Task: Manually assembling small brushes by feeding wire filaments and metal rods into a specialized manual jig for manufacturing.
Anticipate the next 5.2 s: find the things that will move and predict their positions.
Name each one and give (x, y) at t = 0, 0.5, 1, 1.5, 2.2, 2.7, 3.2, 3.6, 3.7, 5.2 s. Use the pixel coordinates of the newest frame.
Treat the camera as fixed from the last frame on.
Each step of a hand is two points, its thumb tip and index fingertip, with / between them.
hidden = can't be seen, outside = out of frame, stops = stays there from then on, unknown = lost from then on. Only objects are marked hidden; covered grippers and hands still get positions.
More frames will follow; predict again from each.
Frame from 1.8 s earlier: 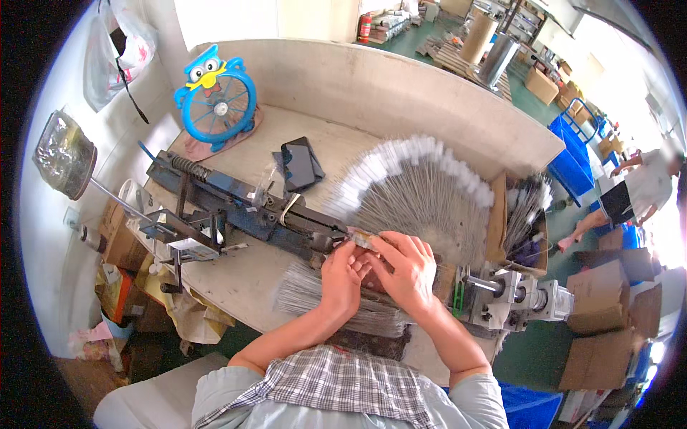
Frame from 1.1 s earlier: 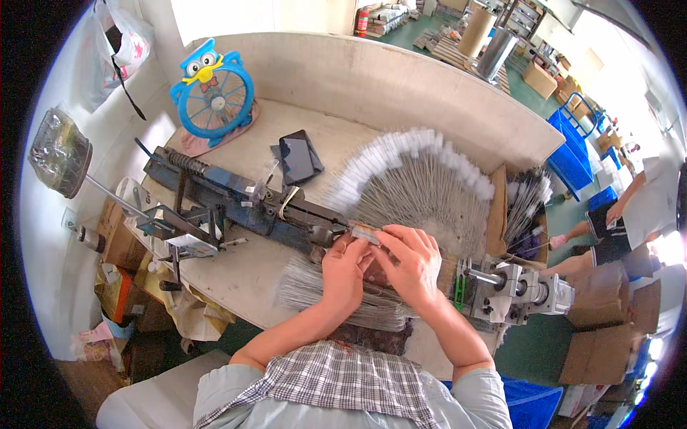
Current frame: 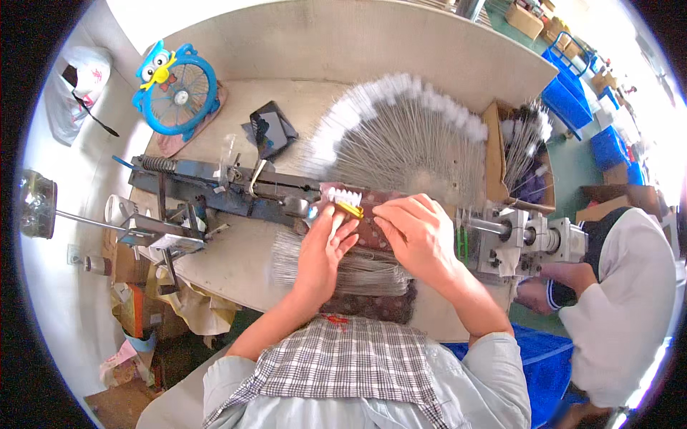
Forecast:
small yellow bristle holder: (349, 209) (348, 206) (348, 206) (348, 206) (348, 206) (348, 206) (348, 206) (348, 206) (343, 206) (390, 217)
white-handled clamp lever: (316, 213) (316, 213) (316, 213) (291, 210) (266, 222) (266, 222) (325, 232) (328, 233) (317, 226) (316, 230)
wire brush stem: (367, 202) (406, 211) (406, 211) (406, 211) (370, 209) hidden hidden hidden hidden hidden
wire brush stem: hidden hidden hidden (380, 255) (430, 140) (446, 213) (427, 216) (396, 208) stops
white bristle tuft: (345, 196) (345, 196) (345, 196) (345, 196) (358, 210) hidden hidden hidden hidden hidden
left hand: (319, 215)/(341, 208) (152, 272)/(163, 272) (252, 250)/(264, 244) (274, 193)/(299, 205) (406, 216)/(409, 214) (350, 248)/(352, 237) (330, 225)/(327, 244) (337, 225)/(337, 225) (335, 233)/(329, 225) (370, 210)/(377, 211)
right hand: (384, 223)/(383, 214) (369, 254)/(368, 247) (402, 256)/(396, 249) (419, 264)/(415, 252) (457, 196)/(456, 185) (362, 210)/(363, 204) (330, 199)/(333, 194) (363, 229)/(356, 218) (354, 232)/(350, 222) (401, 220)/(397, 207)

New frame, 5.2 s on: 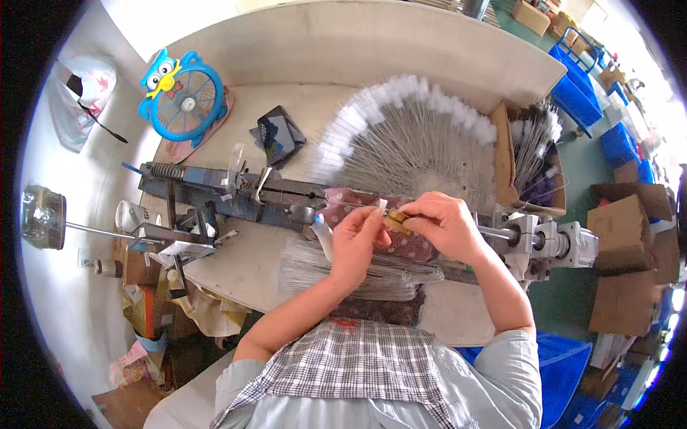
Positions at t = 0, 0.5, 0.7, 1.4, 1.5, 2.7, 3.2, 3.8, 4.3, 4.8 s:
small yellow bristle holder: (397, 222) (353, 201) (356, 206) (350, 197) (353, 198) (348, 197) (344, 195) (350, 197) (352, 214) (357, 212)
wire brush stem: (370, 207) hidden hidden hidden hidden hidden hidden hidden (373, 209) (412, 215)
white bristle tuft: (382, 205) (341, 202) (336, 204) (334, 202) (343, 203) (337, 206) (331, 206) (337, 207) (354, 207) (354, 207)
left hand: (378, 215)/(384, 216) (341, 209)/(352, 214) (330, 202)/(357, 209) (344, 208)/(350, 203) (348, 205)/(354, 201) (341, 207)/(347, 201) (346, 206)/(347, 204) (324, 207)/(349, 198) (314, 218)/(340, 208) (165, 280)/(176, 278)
right hand: (409, 226)/(404, 212) (363, 201)/(363, 196) (361, 204)/(359, 197) (364, 217)/(360, 203) (375, 216)/(372, 202) (358, 218)/(356, 193) (362, 218)/(360, 201) (377, 219)/(376, 203) (384, 229)/(384, 219) (401, 267)/(399, 262)

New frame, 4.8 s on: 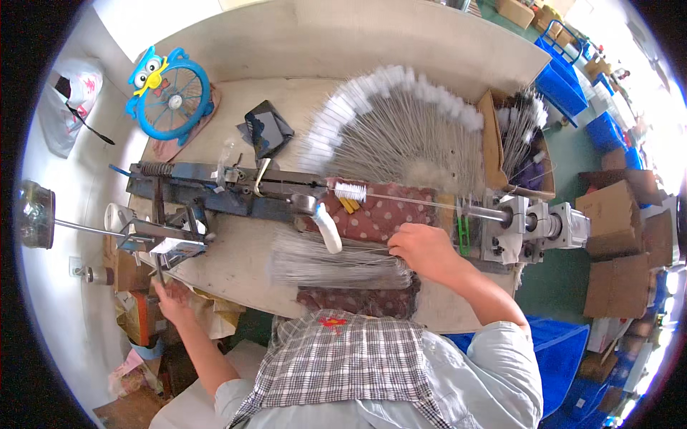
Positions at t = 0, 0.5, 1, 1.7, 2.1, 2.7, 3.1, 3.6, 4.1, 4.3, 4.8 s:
small yellow bristle holder: (349, 203) (349, 203) (349, 203) (349, 203) (349, 203) (349, 203) (349, 203) (348, 212) (352, 229) (363, 203) (394, 196)
white-handled clamp lever: (327, 228) (327, 228) (285, 218) (279, 216) (279, 216) (328, 226) (325, 224) (316, 226) stops
wire brush stem: (403, 199) (403, 199) (403, 199) (373, 181) hidden hidden hidden hidden hidden hidden hidden
wire brush stem: hidden hidden (394, 249) (409, 148) (453, 201) (424, 202) (392, 195) stops
white bristle tuft: (350, 192) (350, 192) (350, 192) (347, 176) hidden hidden hidden hidden hidden hidden hidden
white bristle tuft: hidden hidden hidden hidden hidden hidden hidden hidden (215, 232) (260, 232) (372, 193)
left hand: (155, 283)/(166, 281) (249, 255)/(258, 250) (270, 193)/(304, 210) (425, 193)/(429, 183) (372, 235)/(372, 223) (328, 222)/(320, 239) (333, 219)/(335, 217) (247, 227)/(253, 232) (216, 235)/(221, 236) (258, 240)/(262, 243) (370, 202)/(376, 201)
right hand: (395, 254)/(392, 249) (419, 251)/(407, 244) (433, 247)/(426, 239) (466, 183)/(465, 173) (369, 200)/(372, 195) (329, 194)/(333, 188) (370, 234)/(361, 219) (351, 219)/(355, 209) (369, 228)/(360, 215) (385, 201)/(379, 189) (407, 199)/(403, 188)

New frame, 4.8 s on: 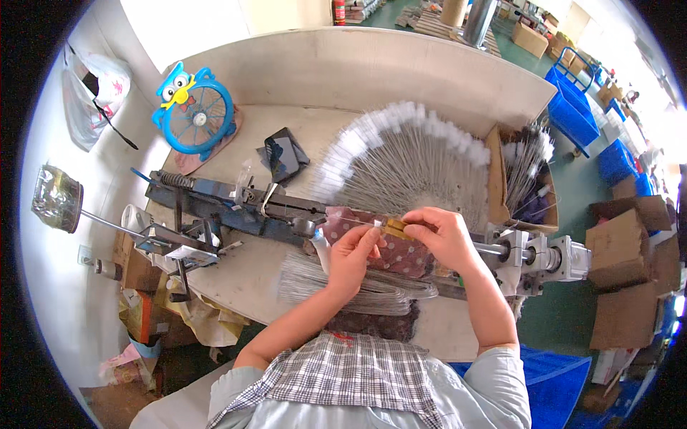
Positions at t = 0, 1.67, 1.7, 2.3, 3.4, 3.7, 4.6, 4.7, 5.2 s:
small yellow bristle holder: (396, 228) (351, 213) (353, 214) (347, 213) (347, 212) (346, 212) (350, 227) (358, 233) (353, 228)
black metal cutter lever: (182, 279) (182, 279) (182, 279) (182, 279) (182, 279) (182, 279) (182, 279) (182, 279) (167, 276)
wire brush stem: (365, 221) hidden hidden hidden hidden hidden (372, 223) (402, 232) (402, 232)
white bristle tuft: (378, 224) (332, 215) (333, 216) (329, 221) (330, 220) (330, 219) (351, 221) stops
left hand: (375, 232)/(380, 232) (342, 225)/(347, 219) (343, 225)/(347, 219) (340, 224)/(345, 220) (345, 225)/(350, 217) (346, 224)/(351, 217) (322, 226)/(347, 222) (324, 242)/(337, 234) (159, 282)/(167, 282)
right hand: (408, 231)/(406, 221) (362, 234)/(355, 217) (363, 235)/(356, 218) (363, 233)/(357, 216) (364, 233)/(361, 217) (364, 233)/(360, 217) (384, 241)/(384, 231) (389, 253)/(388, 243) (397, 284)/(396, 281)

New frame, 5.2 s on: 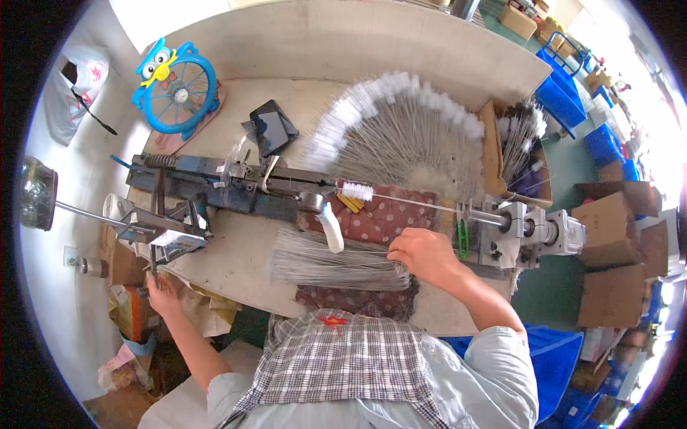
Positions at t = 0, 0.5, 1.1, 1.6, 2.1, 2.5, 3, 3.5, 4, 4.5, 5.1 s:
black metal cutter lever: (152, 266) (169, 268) stops
wire brush stem: (408, 202) (408, 202) (408, 202) (389, 213) (376, 159) hidden hidden hidden hidden hidden hidden
wire brush stem: hidden hidden hidden (426, 151) (425, 193) (454, 205) (423, 204) (380, 193) stops
white bristle tuft: (357, 191) (357, 191) (357, 191) (365, 213) (356, 151) (354, 156) (354, 156) (354, 156) hidden hidden hidden
left hand: (145, 273)/(153, 272) (269, 242)/(278, 235) (290, 229)/(317, 246) (449, 227)/(453, 204) (392, 195)/(396, 179) (348, 240)/(349, 235) (337, 226)/(323, 238) (342, 228)/(337, 224) (295, 231)/(287, 222) (232, 245)/(231, 241) (217, 234)/(227, 234)
right hand: (397, 257)/(395, 254) (416, 257)/(407, 248) (497, 217)/(488, 203) (462, 189)/(461, 180) (443, 208)/(446, 204) (356, 199)/(356, 193) (332, 193)/(338, 191) (388, 191)/(378, 180) (384, 159)/(383, 158) (371, 162)/(372, 157) (355, 219)/(369, 201)

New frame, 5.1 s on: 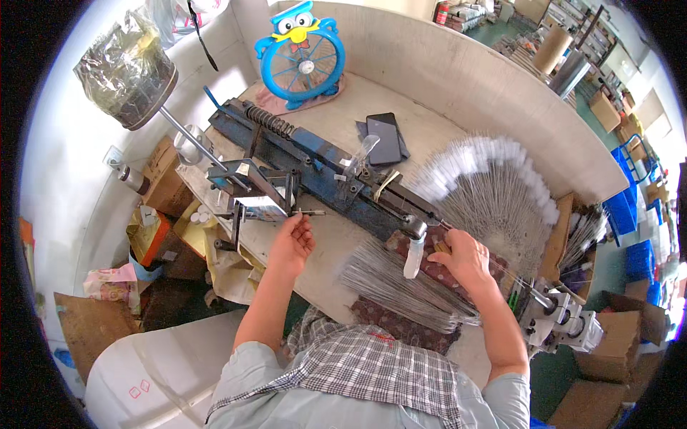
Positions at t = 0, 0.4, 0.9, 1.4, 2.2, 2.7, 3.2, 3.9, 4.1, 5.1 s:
small yellow bristle holder: (441, 248) (446, 275) (486, 258) (479, 250) (458, 236) (457, 226) stops
white bristle tuft: (297, 213) (318, 225) (465, 248) (443, 227) (443, 230) (441, 227) (443, 231) stops
left hand: (296, 215)/(305, 220) (309, 226)/(313, 231) (461, 255)/(464, 257) (440, 236)/(444, 239) (423, 224)/(442, 230) (437, 234)/(441, 234) stops
right hand: (433, 257)/(451, 246) (451, 281)/(453, 268) (493, 266)/(495, 254) (488, 256)/(491, 248) (447, 239)/(458, 224) (453, 247)/(458, 234) (455, 251)/(458, 235) (457, 249)/(463, 236) stops

